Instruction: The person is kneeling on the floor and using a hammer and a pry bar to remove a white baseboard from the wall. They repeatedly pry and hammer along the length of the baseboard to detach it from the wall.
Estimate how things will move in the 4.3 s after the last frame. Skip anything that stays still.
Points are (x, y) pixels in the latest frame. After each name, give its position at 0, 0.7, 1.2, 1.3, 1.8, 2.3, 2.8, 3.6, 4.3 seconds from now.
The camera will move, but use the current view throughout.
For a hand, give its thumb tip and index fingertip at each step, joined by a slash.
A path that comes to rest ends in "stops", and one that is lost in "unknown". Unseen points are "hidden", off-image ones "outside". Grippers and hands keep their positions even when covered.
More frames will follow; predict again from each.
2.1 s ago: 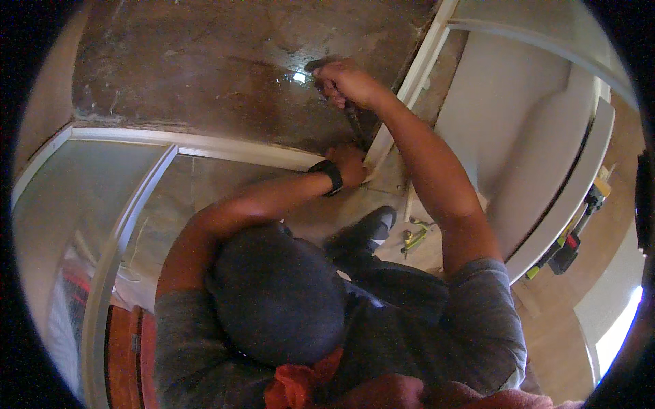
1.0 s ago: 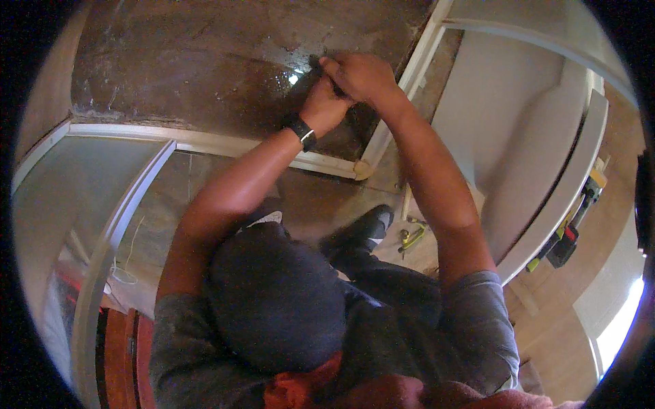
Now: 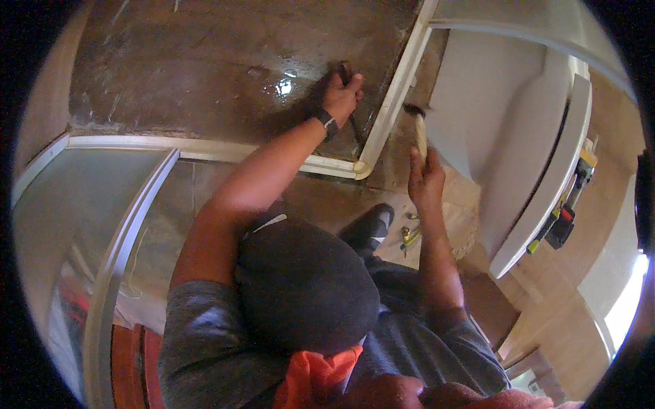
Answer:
dark metal chisel: (351, 104) (356, 107) (358, 100) (359, 99) (364, 105) (371, 101) (374, 91) (375, 98) (355, 89)
wooden-handled hammer: (423, 155) (411, 25) (417, 59) (425, 45) (423, 39) (427, 60) (427, 44) (433, 58) (445, 128)
left hand: (361, 76)/(357, 79) (371, 78)/(364, 82) (373, 79)/(365, 83) (375, 80)/(367, 83) (378, 80)/(368, 82) (384, 80)/(376, 77) (393, 73)/(378, 76) (387, 87)/(377, 89) (378, 73)/(370, 85)
right hand: (412, 148)/(418, 149) (403, 39)/(410, 30) (407, 58)/(409, 44) (413, 50)/(413, 36) (416, 55)/(423, 49) (423, 59)/(428, 55) (429, 61)/(433, 56) (428, 68)/(431, 61) (432, 123)/(444, 125)

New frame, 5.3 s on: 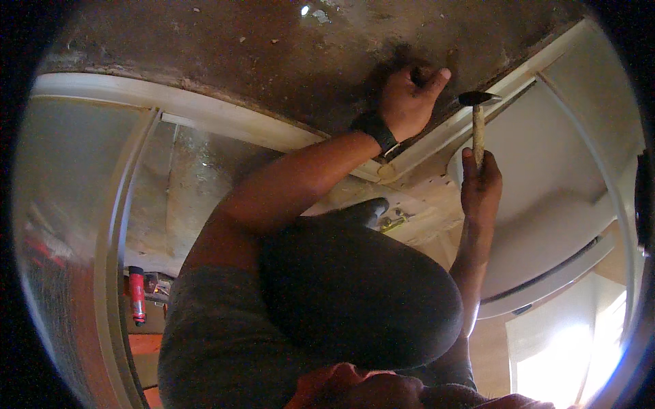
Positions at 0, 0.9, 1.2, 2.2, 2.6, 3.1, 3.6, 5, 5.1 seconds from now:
dark metal chisel: (414, 92) (426, 91) (420, 92) (404, 96) (406, 97) (407, 101) (414, 98) (408, 53) (414, 48)
wooden-handled hammer: (479, 164) (503, 142) (497, 122) (514, 84) (524, 89) (514, 117) (525, 98) (444, 185) (431, 177)
left hand: (448, 73)/(435, 87) (455, 79)/(439, 81) (452, 79)/(438, 84) (429, 75)/(421, 82) (431, 73)/(425, 82) (438, 73)/(428, 79) (443, 72)/(431, 78) (444, 54)/(420, 37) (440, 58)/(420, 30)
right hand: (469, 148)/(469, 162) (491, 121)/(491, 138) (486, 105)/(487, 110) (491, 72)/(504, 65) (503, 80)/(513, 74) (498, 103)/(503, 93) (507, 106)/(507, 92) (450, 179)/(447, 180) (435, 175)/(434, 176)

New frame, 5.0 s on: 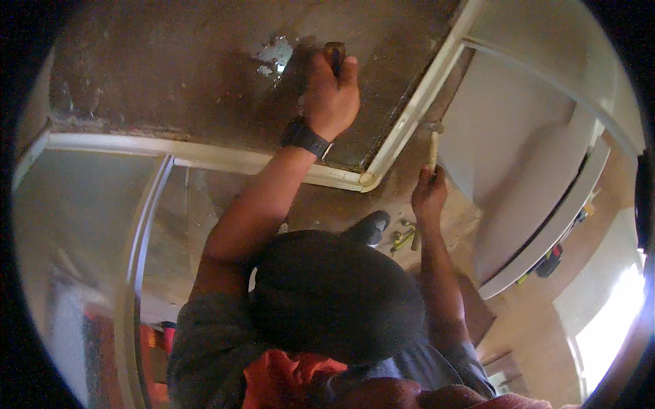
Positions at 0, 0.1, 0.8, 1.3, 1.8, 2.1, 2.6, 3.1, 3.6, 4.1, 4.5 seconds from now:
dark metal chisel: (334, 72) (339, 66) (442, 98) (386, 140) (390, 135) (408, 117) (405, 120) (401, 123) (398, 127) (410, 134) (398, 121)
wooden-handled hammer: (430, 176) (419, 175) (397, 185) stops
left hand: (357, 59)/(340, 56) (360, 64)/(339, 51) (456, 108)/(414, 80) (335, 124)/(321, 120) (373, 137)/(340, 137) (368, 136)/(336, 133) (354, 135)/(334, 133) (331, 141)/(326, 126) (338, 150)/(337, 139) (337, 169)/(342, 147) (338, 169)/(341, 153)
right hand: (427, 165)/(428, 169) (417, 169)/(419, 171) (426, 109)/(423, 86) (383, 135)/(378, 143) (392, 127)/(381, 135) (409, 109)/(399, 106) (404, 134)/(392, 131) (375, 147)/(364, 147) (401, 130)/(388, 128) (427, 109)/(416, 113) (412, 100)/(398, 106)

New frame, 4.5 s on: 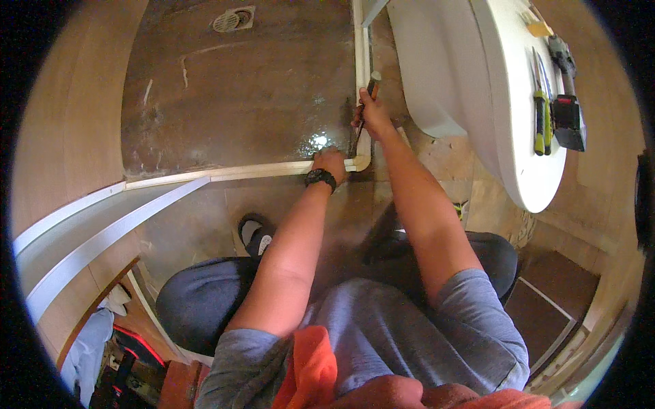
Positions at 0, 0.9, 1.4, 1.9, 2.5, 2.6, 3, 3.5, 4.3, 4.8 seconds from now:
dark metal chisel: (364, 110) (369, 110) (358, 116) (365, 116) (372, 119) (371, 121) (377, 126) (378, 123) (370, 124) (377, 127)
left hand: (346, 173)/(344, 160) (345, 176)/(343, 162) (348, 175)/(345, 160) (354, 152)/(349, 152) (348, 154)/(344, 155) (347, 158)/(343, 155) (347, 176)/(347, 156) (346, 176)/(346, 158) (338, 174)/(344, 154) (338, 174)/(347, 151)
right hand: (359, 88)/(358, 100) (353, 89)/(358, 103) (349, 92)/(356, 107) (360, 95)/(360, 113) (379, 74)/(378, 90) (382, 76)/(380, 92) (396, 83)/(390, 97) (390, 82)/(387, 97) (383, 80)/(382, 96) (396, 84)/(391, 100)

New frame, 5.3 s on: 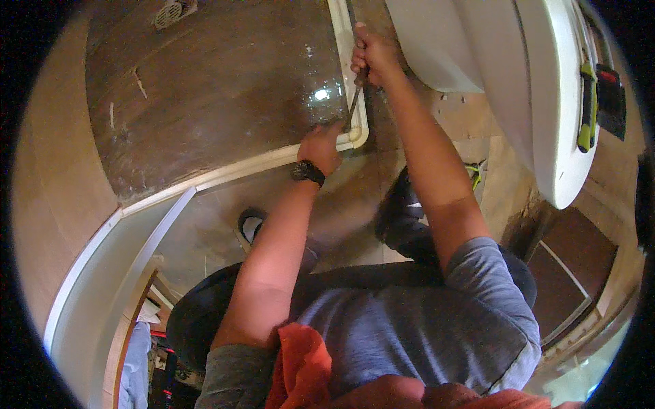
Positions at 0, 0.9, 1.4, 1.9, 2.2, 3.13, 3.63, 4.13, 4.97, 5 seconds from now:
dark metal chisel: (360, 82) (367, 87) (363, 87) (367, 89) (366, 91) (365, 86) (298, 87) (287, 66) (306, 74) (307, 75)
left hand: (334, 150)/(340, 122) (335, 151)/(342, 121) (337, 152)/(339, 124) (369, 95)/(359, 78) (374, 99)/(362, 83) (374, 96)/(359, 77) (324, 95)/(305, 86) (363, 144)/(348, 129) (371, 138)/(358, 122) (370, 138)/(358, 122)
right hand: (356, 23)/(361, 46) (378, 33)/(376, 52) (374, 34)/(374, 52) (375, 37)/(376, 56) (374, 39)/(377, 58) (372, 35)/(373, 55) (265, 69)/(287, 71) (241, 48)/(268, 58) (251, 54)/(280, 65) (251, 53)/(280, 64)

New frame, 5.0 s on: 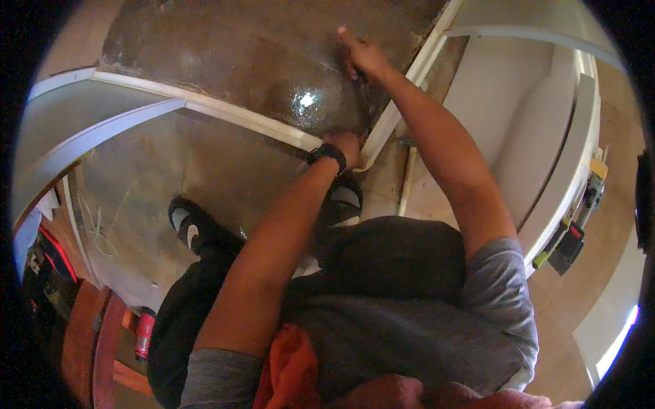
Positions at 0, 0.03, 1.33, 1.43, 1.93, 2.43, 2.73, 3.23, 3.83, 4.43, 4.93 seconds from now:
dark metal chisel: (361, 84) (361, 85) (346, 90) (345, 89) (359, 89) (349, 96) (358, 91) (357, 92) (361, 97) stops
wooden-handled hammer: (407, 182) (407, 182) (407, 182) (407, 182) (407, 182) (407, 182) (407, 182) (407, 182) (407, 182) (421, 196) (444, 10)
left hand: (360, 169)/(357, 149) (361, 169)/(357, 150) (361, 167)/(356, 150) (361, 165)/(355, 149) (362, 165)/(358, 151) (362, 166)/(358, 147) (362, 166)/(359, 149) (362, 138)/(354, 127) (369, 87)/(356, 76) (362, 87)/(353, 77) (370, 89)/(357, 79)
right hand: (338, 32)/(348, 60) (339, 31)/(348, 59) (319, 49)/(333, 72) (321, 47)/(336, 67) (344, 41)/(358, 62) (322, 51)/(337, 76) (341, 39)/(348, 70) (339, 44)/(347, 69) (387, 64)/(400, 80) (411, 186)/(417, 190) (422, 11)/(426, 11)

